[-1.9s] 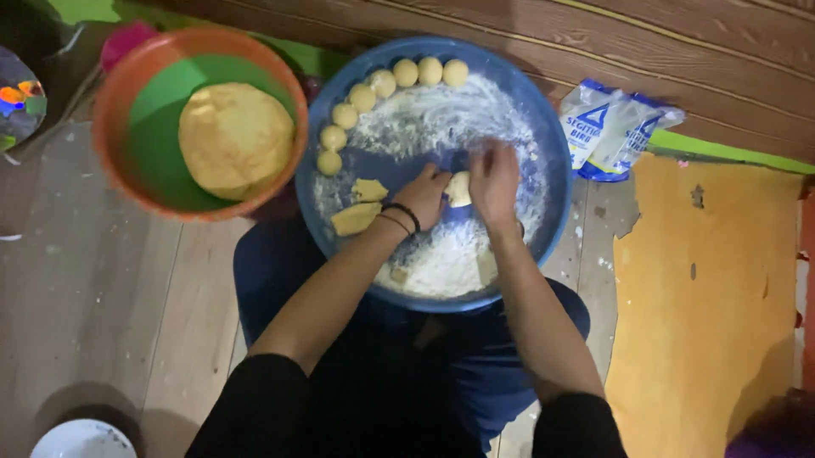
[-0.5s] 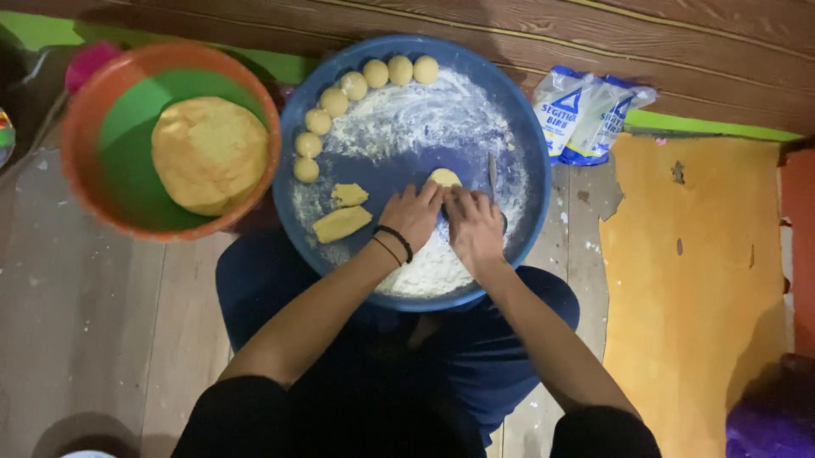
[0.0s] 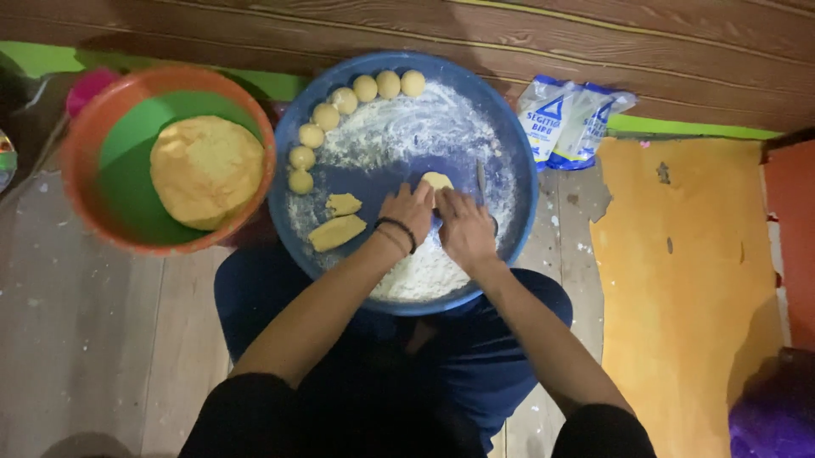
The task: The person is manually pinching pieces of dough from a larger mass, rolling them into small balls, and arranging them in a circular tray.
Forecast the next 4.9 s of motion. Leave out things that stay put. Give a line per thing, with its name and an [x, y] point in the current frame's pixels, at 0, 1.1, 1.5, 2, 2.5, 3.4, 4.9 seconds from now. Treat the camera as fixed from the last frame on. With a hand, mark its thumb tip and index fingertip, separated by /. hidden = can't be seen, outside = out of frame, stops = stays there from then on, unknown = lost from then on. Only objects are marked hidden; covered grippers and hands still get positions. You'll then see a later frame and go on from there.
small pale yellow dough piece: [434, 184] [433, 202] [427, 196] [423, 187] [420, 196] [415, 210] hidden
left hand: [424, 207]/[427, 198] [428, 203]/[422, 199] [421, 188]/[416, 185] [424, 205]/[416, 200] [424, 213]/[421, 206] [412, 194]/[410, 182] [420, 196]/[411, 185]
right hand: [445, 230]/[437, 198] [433, 216]/[437, 204] [432, 195]/[437, 191] [432, 159]/[433, 162] [435, 143]/[437, 126] [430, 179]/[432, 169] [439, 167]/[440, 156]

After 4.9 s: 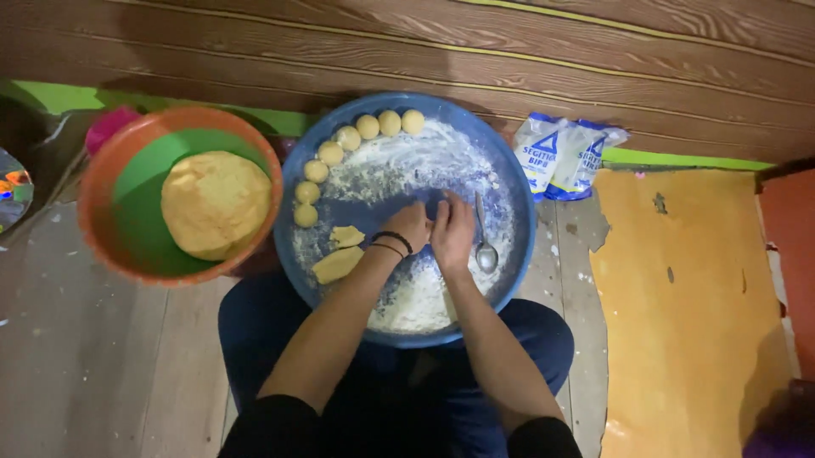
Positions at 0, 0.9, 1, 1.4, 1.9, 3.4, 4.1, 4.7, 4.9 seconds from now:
left hand: [425, 227]/[417, 216] [426, 228]/[421, 218] [427, 224]/[421, 218] [433, 243]/[421, 247] [421, 218]/[417, 213] [420, 213]/[413, 216] [420, 236]/[420, 229] [428, 230]/[421, 229] [426, 224]/[420, 220]
right hand: [443, 200]/[445, 189] [442, 162]/[447, 144] [462, 162]/[465, 147] [447, 199]/[443, 192] [442, 190]/[446, 184] [430, 192]/[436, 183] [445, 173]/[457, 154] [443, 205]/[445, 196] [439, 201]/[442, 191]

